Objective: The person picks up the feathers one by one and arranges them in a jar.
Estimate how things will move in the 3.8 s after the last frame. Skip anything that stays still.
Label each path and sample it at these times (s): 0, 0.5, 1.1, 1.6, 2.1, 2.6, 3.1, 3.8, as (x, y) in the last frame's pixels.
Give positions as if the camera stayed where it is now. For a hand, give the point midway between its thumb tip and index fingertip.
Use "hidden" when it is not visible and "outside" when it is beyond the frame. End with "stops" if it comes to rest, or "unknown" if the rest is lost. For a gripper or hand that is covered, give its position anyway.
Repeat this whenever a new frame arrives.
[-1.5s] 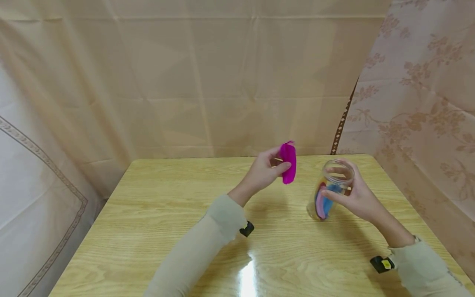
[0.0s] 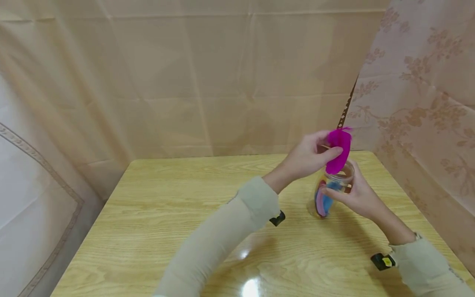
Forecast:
magenta feather: (339, 151) (342, 150) (340, 156) (341, 159) (341, 161) (340, 164) (336, 168) (327, 198)
left hand: (344, 145) (346, 144) (344, 150) (346, 153) (346, 157) (344, 159) (340, 159) (335, 162)

